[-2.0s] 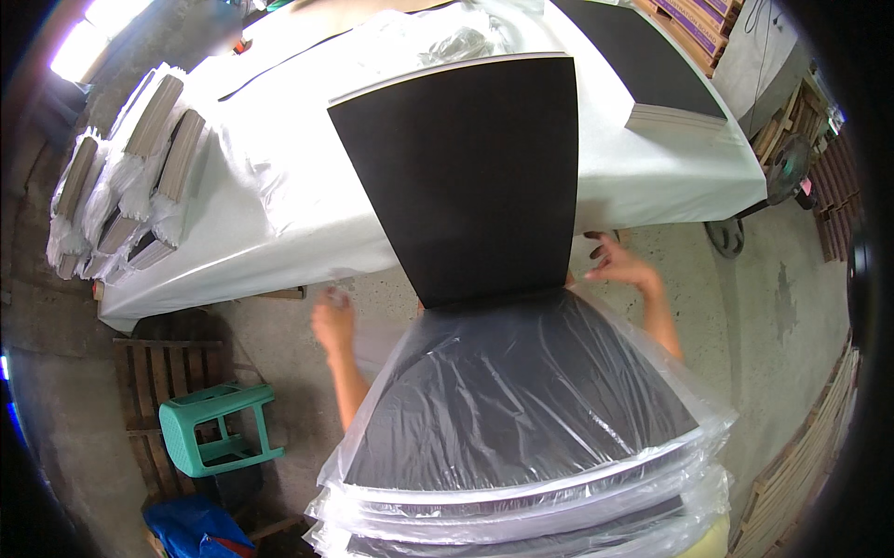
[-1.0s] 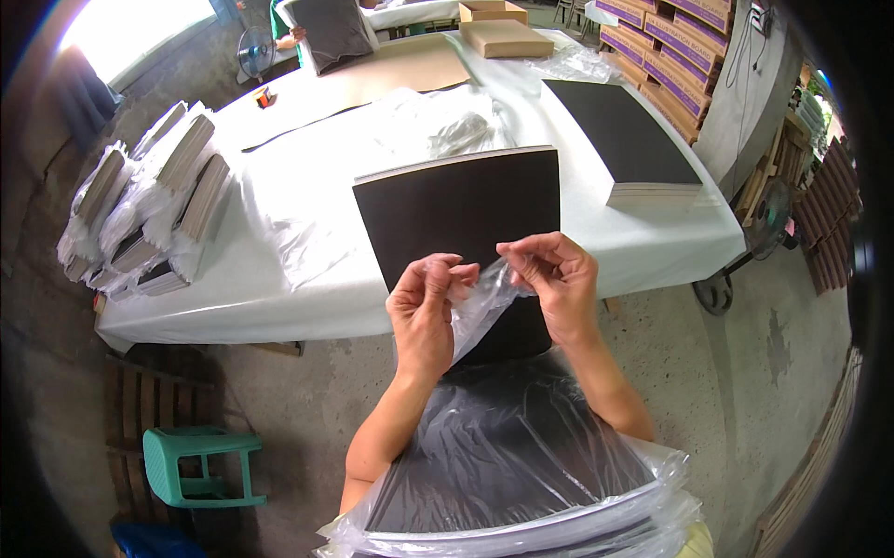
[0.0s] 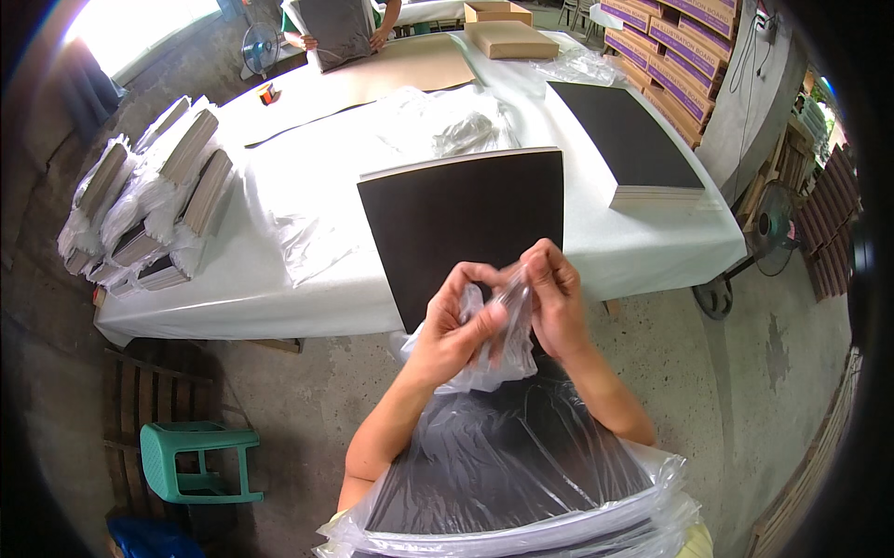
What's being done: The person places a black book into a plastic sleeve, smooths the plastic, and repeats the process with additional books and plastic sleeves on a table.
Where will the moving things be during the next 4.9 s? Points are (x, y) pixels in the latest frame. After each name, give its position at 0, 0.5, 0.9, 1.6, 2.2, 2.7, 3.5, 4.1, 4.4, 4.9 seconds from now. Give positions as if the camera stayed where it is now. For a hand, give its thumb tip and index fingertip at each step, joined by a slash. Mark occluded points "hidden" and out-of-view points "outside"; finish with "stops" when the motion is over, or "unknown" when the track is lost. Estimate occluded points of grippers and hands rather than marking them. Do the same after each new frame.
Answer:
clear plastic sleeve: (492, 342) (519, 368) (402, 395) (494, 316) (400, 337) (467, 237) (455, 214) (480, 249) (486, 305) (490, 360)
black and white board: (468, 240) (468, 240) (468, 240) (468, 240) (468, 240) (468, 240) (469, 282) (472, 317) (480, 343) (492, 366)
left hand: (510, 311)/(506, 278) (415, 486)/(470, 440) (351, 470)/(372, 408) (386, 444)/(401, 384) (405, 473)/(436, 435) (364, 265)/(353, 211) (332, 233)/(340, 217) (342, 246)/(367, 233) (380, 310)/(392, 289) (407, 356)/(411, 343)
right hand: (534, 254)/(521, 269) (633, 226)/(607, 235) (539, 404)/(491, 377) (658, 263)/(581, 232) (526, 269)/(524, 237) (595, 205)/(584, 155) (578, 181)/(575, 160) (605, 215)/(604, 204) (633, 279)/(615, 232) (590, 345)/(585, 323)

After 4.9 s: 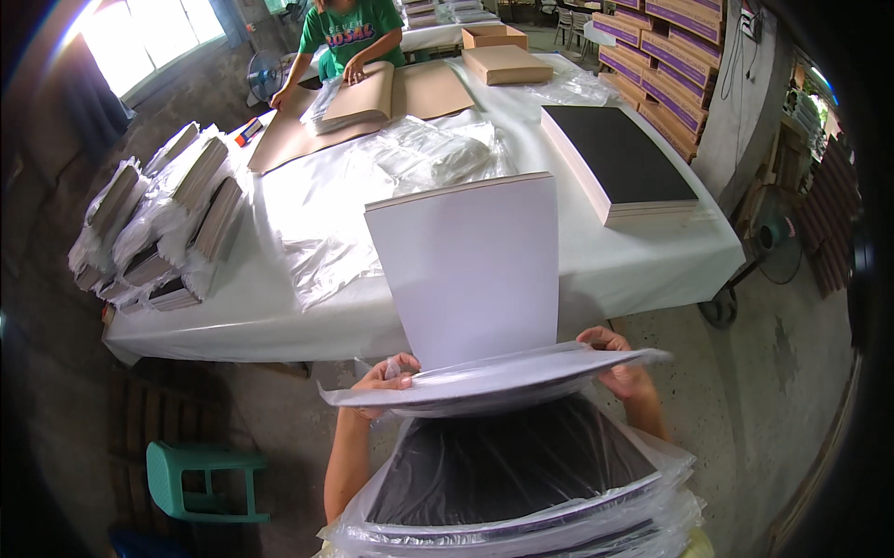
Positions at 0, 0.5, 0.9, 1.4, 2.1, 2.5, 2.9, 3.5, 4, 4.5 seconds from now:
clear plastic sleeve: (492, 379) (498, 405) (496, 434) (497, 432) (498, 426) (497, 428) (497, 428) (498, 429) (479, 465) (479, 465)
black and white board: (492, 384) (495, 406) (493, 434) (495, 432) (495, 426) (494, 428) (494, 427) (498, 428) (479, 461) (479, 461)
clear plastic sleeve: hidden hidden hidden hidden hidden hidden hidden hidden (375, 348) (446, 273)
left hand: (411, 378)/(415, 365) (418, 381)/(424, 380) (420, 381)/(428, 376) (419, 385)/(422, 377) (417, 382)/(418, 373) (417, 382)/(418, 374) (417, 381)/(418, 374) (417, 377)/(413, 371) (373, 282)/(378, 243) (487, 288)/(415, 218)
right hand: (588, 361)/(582, 339) (566, 367)/(560, 357) (550, 372)/(550, 355) (550, 373)/(548, 352) (552, 372)/(549, 356) (553, 371)/(551, 357) (553, 370)/(550, 356) (553, 369)/(552, 358) (546, 276)/(544, 256) (468, 285)/(491, 229)

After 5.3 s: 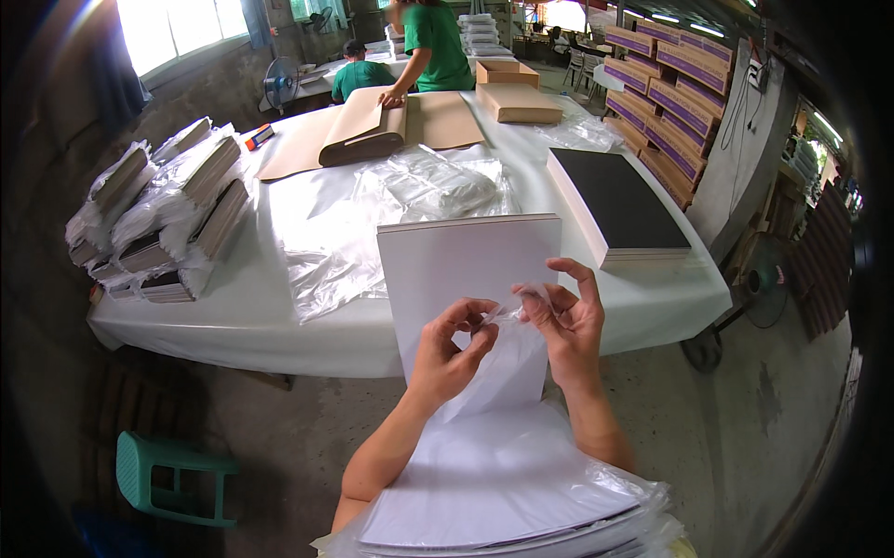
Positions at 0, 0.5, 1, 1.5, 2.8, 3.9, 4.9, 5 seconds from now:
clear plastic sleeve: (503, 356) (507, 361) (513, 366) (563, 384) (459, 367) (413, 354) (485, 339) (483, 336)
left hand: (495, 330)/(494, 312) (509, 323)/(504, 311) (509, 327)/(502, 301) (534, 465)/(567, 433) (340, 478)/(382, 339) (286, 345)/(316, 288) (373, 378)/(392, 309) (368, 369)/(383, 303)
right hand: (528, 301)/(548, 262) (523, 307)/(527, 299) (526, 304)/(530, 310) (616, 275)/(604, 282) (548, 338)/(537, 327) (491, 348)/(493, 335) (595, 311)/(588, 270) (594, 318)/(584, 276)

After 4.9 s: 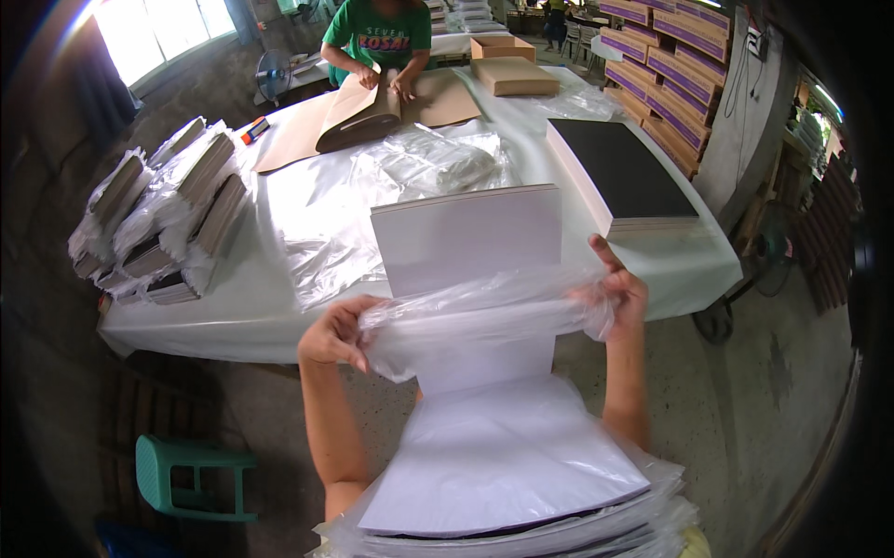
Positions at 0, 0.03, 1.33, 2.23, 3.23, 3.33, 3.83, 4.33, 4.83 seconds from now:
clear plastic sleeve: (486, 318) (483, 315) (472, 264) (466, 350) (500, 447) (497, 439) (461, 447) (519, 457) (519, 457)
black and white board: (472, 282) (472, 282) (473, 312) (476, 362) (500, 461) (500, 452) (479, 445) (515, 451) (515, 451)
clear plastic sleeve: hidden hidden hidden (332, 259) (332, 259) (332, 259) (332, 259) (331, 244) (311, 270)
left hand: (374, 363)/(390, 291) (367, 355)/(380, 286) (390, 263)/(405, 258) (413, 369)/(415, 358) (414, 387)/(410, 385) (413, 386)/(410, 384) (321, 298)/(297, 282) (303, 282)/(299, 283) (290, 252)/(273, 255)
right hand: (600, 284)/(590, 241) (599, 292)/(587, 248) (581, 220)/(580, 190) (582, 356)/(575, 339) (548, 380)/(549, 356) (547, 380)/(552, 353) (547, 384)/(555, 353) stops

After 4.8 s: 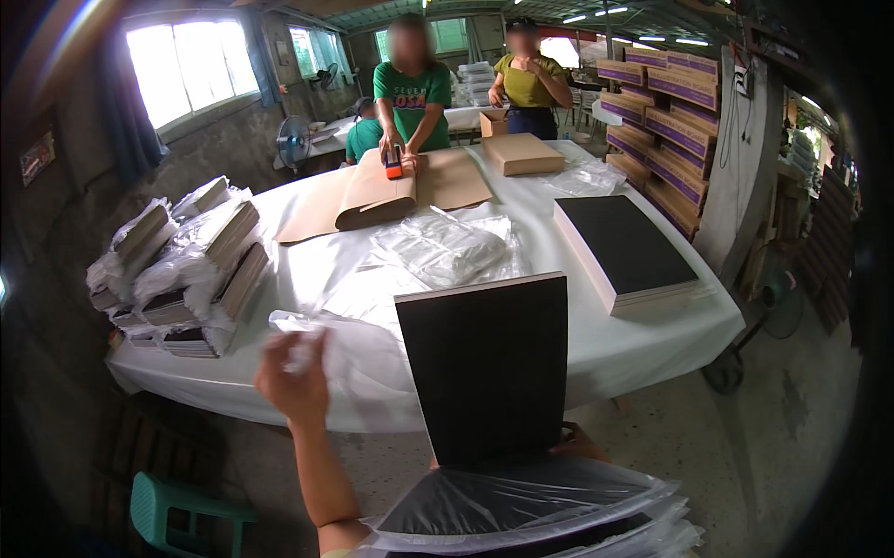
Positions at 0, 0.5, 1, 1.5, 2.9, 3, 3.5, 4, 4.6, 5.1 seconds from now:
clear plastic sleeve: (342, 352) (413, 405) (509, 388) (517, 402) (520, 412) (520, 413) (522, 418) stops
left hand: (323, 334)/(308, 335) (556, 408)/(525, 316) (516, 357)/(494, 315) (525, 372)/(518, 349) (534, 383)/(509, 337) (533, 381)/(513, 340) (527, 378)/(519, 365) (524, 379)/(517, 371) (521, 381)/(512, 370) (525, 381)/(520, 375)
right hand: (551, 453)/(562, 425) (569, 416)/(565, 316) (520, 341)/(535, 299) (538, 343)/(553, 303) (535, 355)/(532, 343) (534, 357)/(531, 346) (536, 355)/(537, 345) (541, 361)/(544, 352) (536, 363)/(540, 339) (544, 361)/(544, 354)

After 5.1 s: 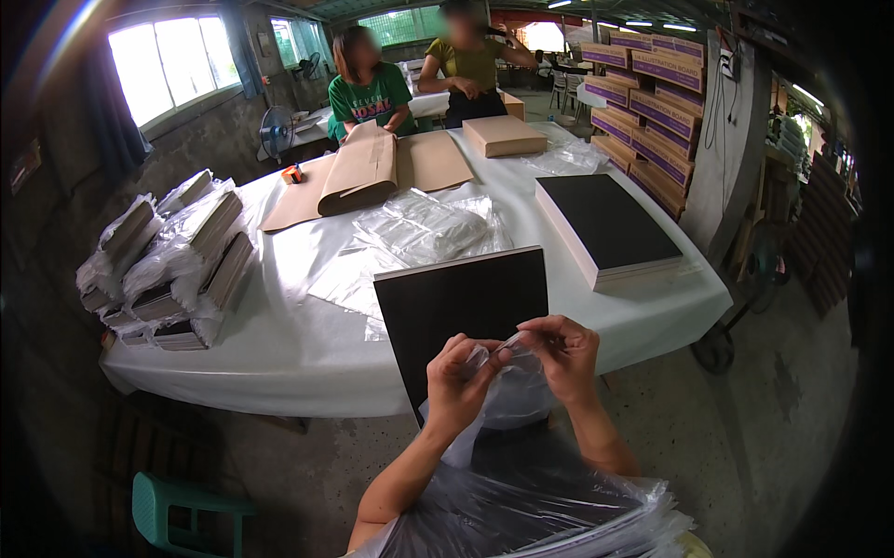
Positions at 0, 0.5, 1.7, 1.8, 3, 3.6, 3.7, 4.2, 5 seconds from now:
clear plastic sleeve: (508, 393) (509, 395) (555, 453) (557, 460) (521, 467) (489, 461) (498, 454) (559, 392) (482, 400)
left hand: (506, 354)/(501, 349) (495, 350)/(499, 357) outside/(535, 530) outside/(548, 534) outside/(488, 549) (400, 554)/(492, 509) (406, 546)/(500, 498) (490, 506)/(532, 434) (460, 498)/(496, 378)
right hand: (524, 333)/(524, 327) (527, 326)/(528, 334) (583, 298)/(573, 310) (576, 299)/(567, 310) (556, 303)/(544, 313) (533, 414)/(511, 409) (527, 396)/(520, 400) (573, 315)/(565, 332) (581, 303)/(559, 306)

